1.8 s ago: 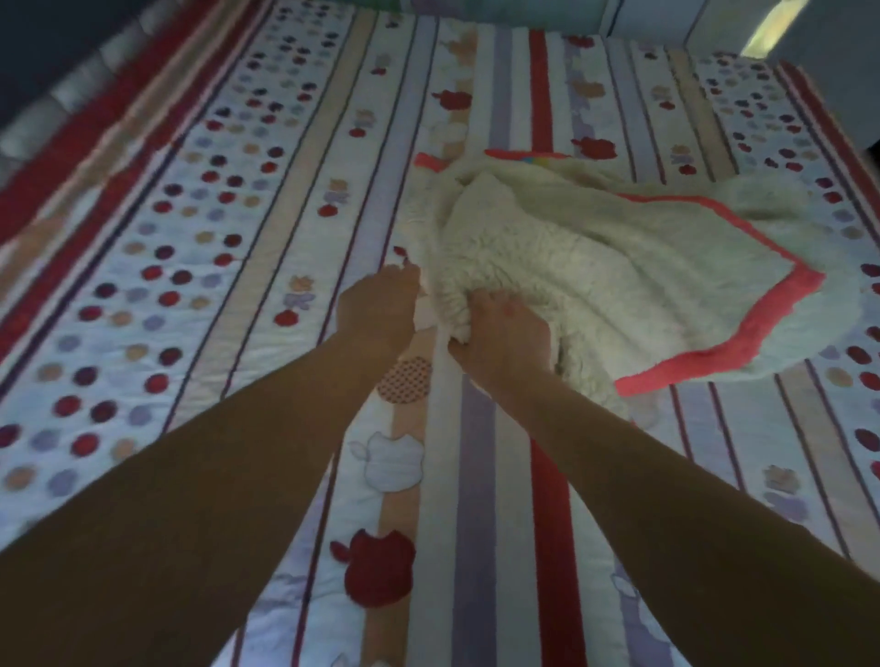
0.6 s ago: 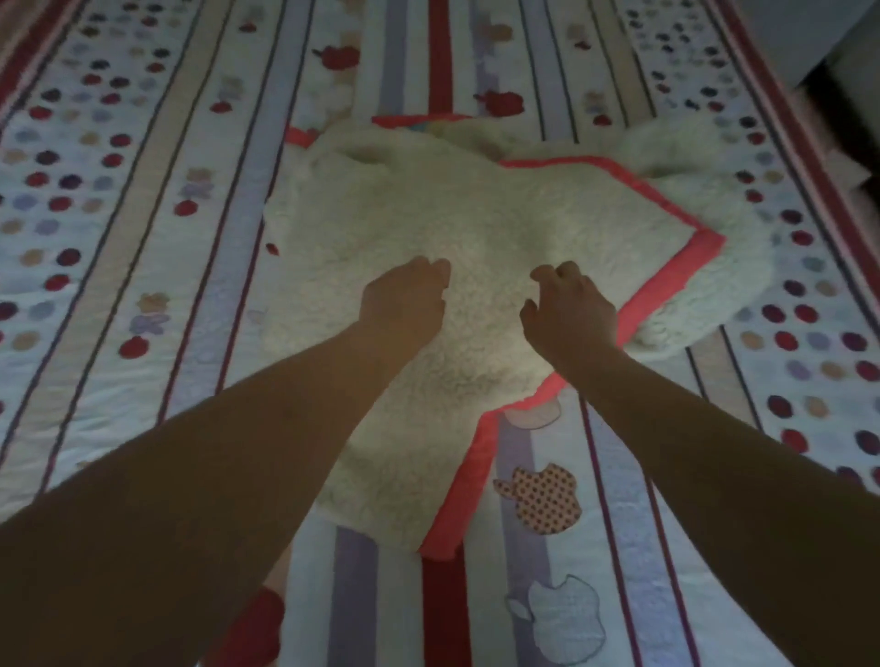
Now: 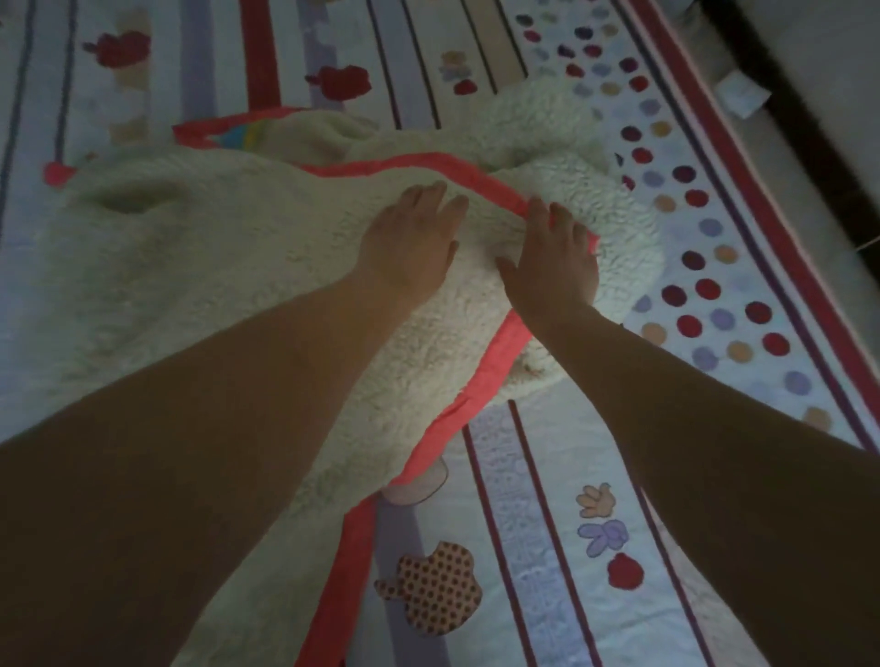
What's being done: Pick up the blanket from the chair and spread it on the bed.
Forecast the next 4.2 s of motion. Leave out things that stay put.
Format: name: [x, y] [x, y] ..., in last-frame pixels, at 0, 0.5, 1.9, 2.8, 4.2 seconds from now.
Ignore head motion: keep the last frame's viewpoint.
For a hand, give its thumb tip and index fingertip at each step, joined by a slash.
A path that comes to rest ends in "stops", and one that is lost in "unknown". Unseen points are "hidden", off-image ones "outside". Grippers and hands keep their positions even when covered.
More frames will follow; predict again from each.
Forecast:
coral blanket with cream fleece lining: [330, 268] [399, 292] [234, 386] outside [269, 375]
left hand: [446, 241]/[455, 189] [469, 231]/[501, 197] outside outside outside
right hand: [506, 258]/[541, 199] [515, 253]/[544, 234] outside outside outside

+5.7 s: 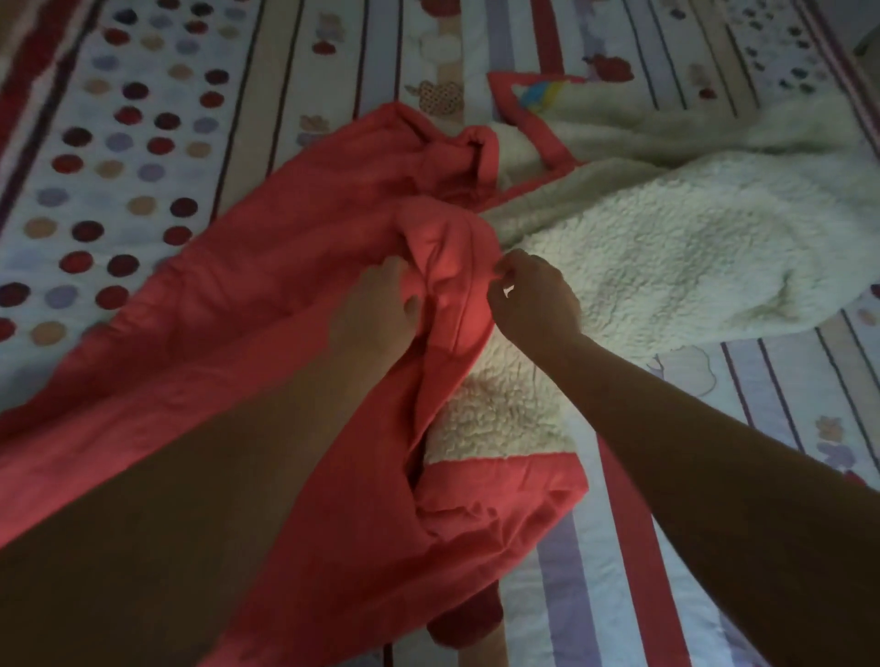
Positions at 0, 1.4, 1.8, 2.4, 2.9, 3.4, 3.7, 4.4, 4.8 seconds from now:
coral blanket with cream fleece lining: [461, 296] [462, 259] [477, 268] [516, 297] [531, 345] [512, 308] stops
left hand: [414, 300]/[401, 270] [570, 298]/[561, 279] [657, 377]/[652, 358] [746, 509]/[742, 492] [698, 582]/[698, 562] [727, 536]/[696, 508] [696, 415]/[671, 380] [565, 276]/[549, 229] [502, 238]/[482, 211]
right hand: [498, 280]/[496, 269] [624, 267]/[616, 248] [710, 343]/[704, 322] [800, 472]/[788, 451] [770, 547]/[747, 531] [777, 506]/[752, 480] [765, 398]/[742, 366] [624, 242]/[608, 220] [546, 211]/[537, 192]

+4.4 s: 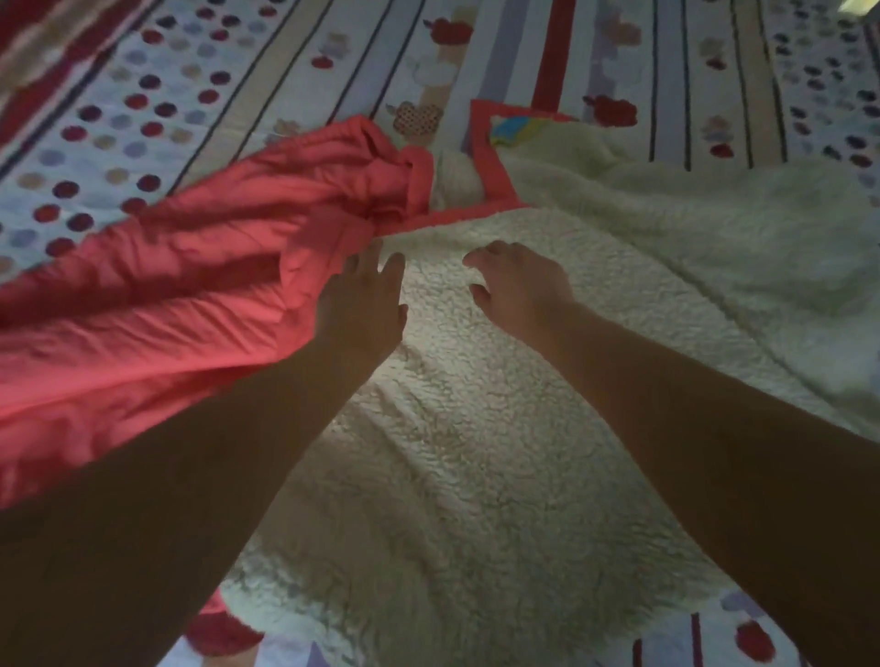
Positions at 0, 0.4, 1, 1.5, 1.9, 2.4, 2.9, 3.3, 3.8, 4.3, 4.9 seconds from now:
coral blanket with cream fleece lining: [413, 344] [413, 344] [393, 322] [395, 332] [384, 341] [401, 372] [464, 409] [513, 449] [675, 531] [862, 616] outside
left hand: [403, 305]/[394, 255] [382, 258]/[369, 228] [372, 277]/[348, 230] [359, 288]/[354, 270] [335, 313]/[344, 293] [388, 399]/[405, 384] [521, 536]/[544, 521] [637, 642]/[669, 635] outside outside outside
right hand: [475, 282]/[470, 257] [429, 238]/[431, 219] [444, 263]/[436, 227] [447, 265]/[442, 253] [461, 278]/[455, 264] [529, 343]/[522, 325] [642, 432]/[629, 420] [765, 511]/[749, 495] outside outside outside

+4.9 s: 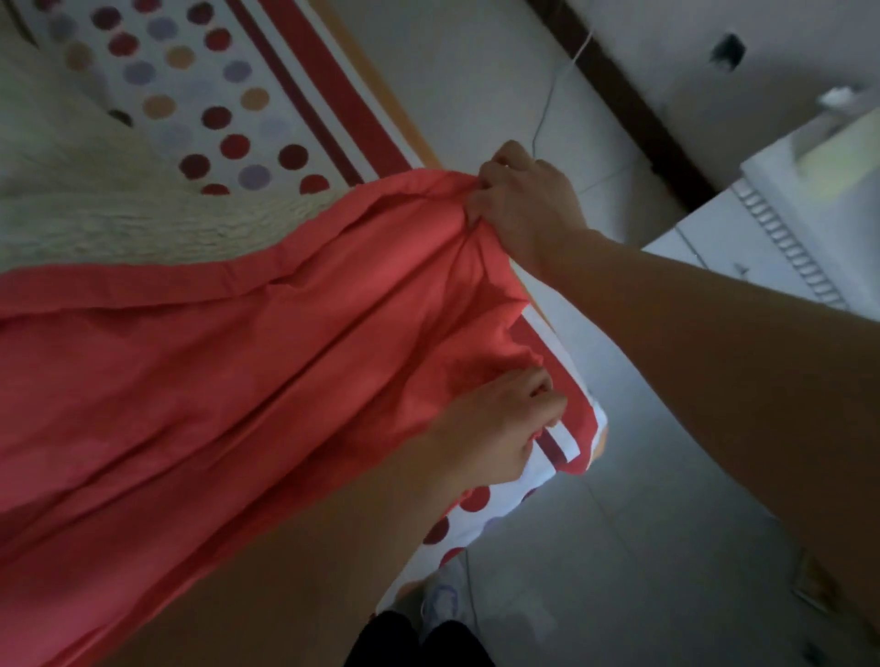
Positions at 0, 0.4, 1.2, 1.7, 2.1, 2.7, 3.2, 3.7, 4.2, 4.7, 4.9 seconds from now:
coral blanket with cream fleece lining: [220, 371] [357, 375] [330, 380] hidden hidden hidden hidden hidden hidden hidden hidden
left hand: [514, 423]/[545, 416] [619, 428]/[647, 424] [549, 362]/[554, 346] [240, 241]/[221, 155] unknown
right hand: [474, 207]/[479, 210] [558, 203]/[558, 207] [539, 248]/[516, 237] [370, 117]/[342, 63] unknown

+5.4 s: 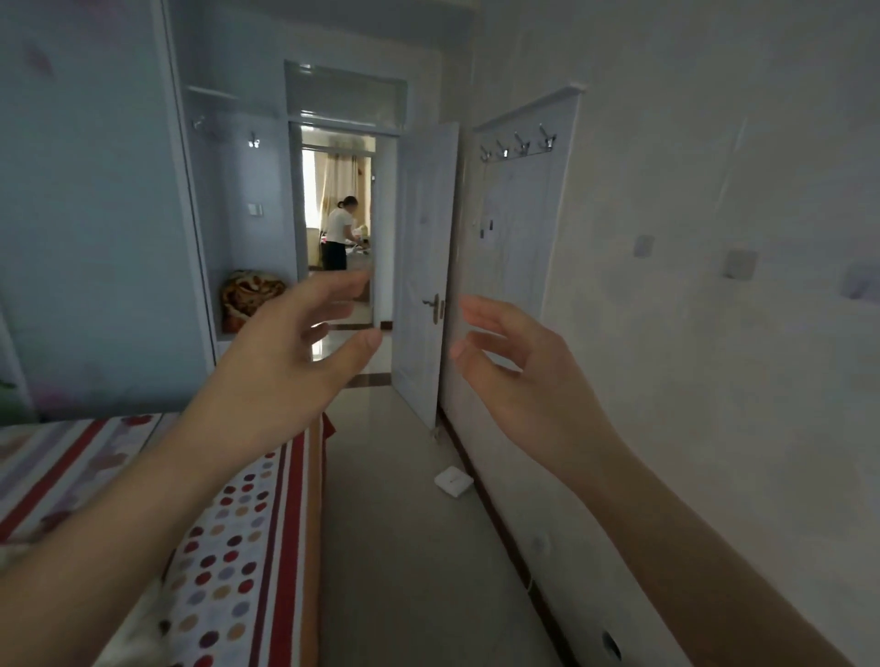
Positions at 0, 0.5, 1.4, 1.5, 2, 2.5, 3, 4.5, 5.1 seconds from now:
coral blanket with cream fleece lining: [131, 633] [131, 633] [131, 633] [131, 633] [131, 633] [131, 633] [131, 633] [131, 633] outside
left hand: [378, 333]/[370, 268] [362, 288]/[352, 253] [415, 251]/[405, 229] [408, 249]/[397, 227] [362, 256]/[336, 242] [289, 266]/[285, 249] [226, 310]/[214, 294] outside outside
right hand: [456, 341]/[461, 293] [399, 290]/[397, 261] [432, 252]/[426, 234] [425, 252]/[418, 235] [366, 257]/[357, 243] [295, 260]/[284, 249] [223, 297]/[201, 290] outside outside

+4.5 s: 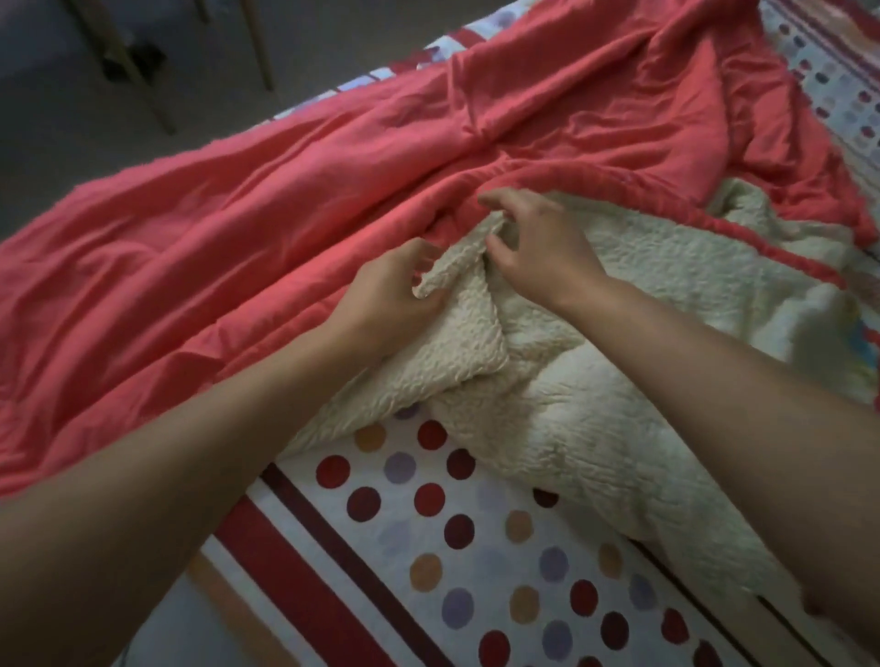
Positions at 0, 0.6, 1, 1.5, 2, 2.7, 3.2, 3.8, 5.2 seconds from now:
coral blanket with cream fleece lining: [481, 220] [411, 256] [428, 258] [438, 282] [437, 361] [419, 550] [417, 663] outside [573, 488]
left hand: [452, 287]/[446, 255] [403, 310]/[377, 283] [399, 323]/[388, 289] [430, 375]/[415, 355] [422, 514]/[431, 489] outside outside outside [715, 649]/[693, 558]
right hand: [491, 236]/[480, 198] [461, 274]/[437, 238] [471, 294]/[475, 263] [499, 359]/[499, 321] [541, 465]/[534, 453] outside outside outside [786, 590]/[764, 535]

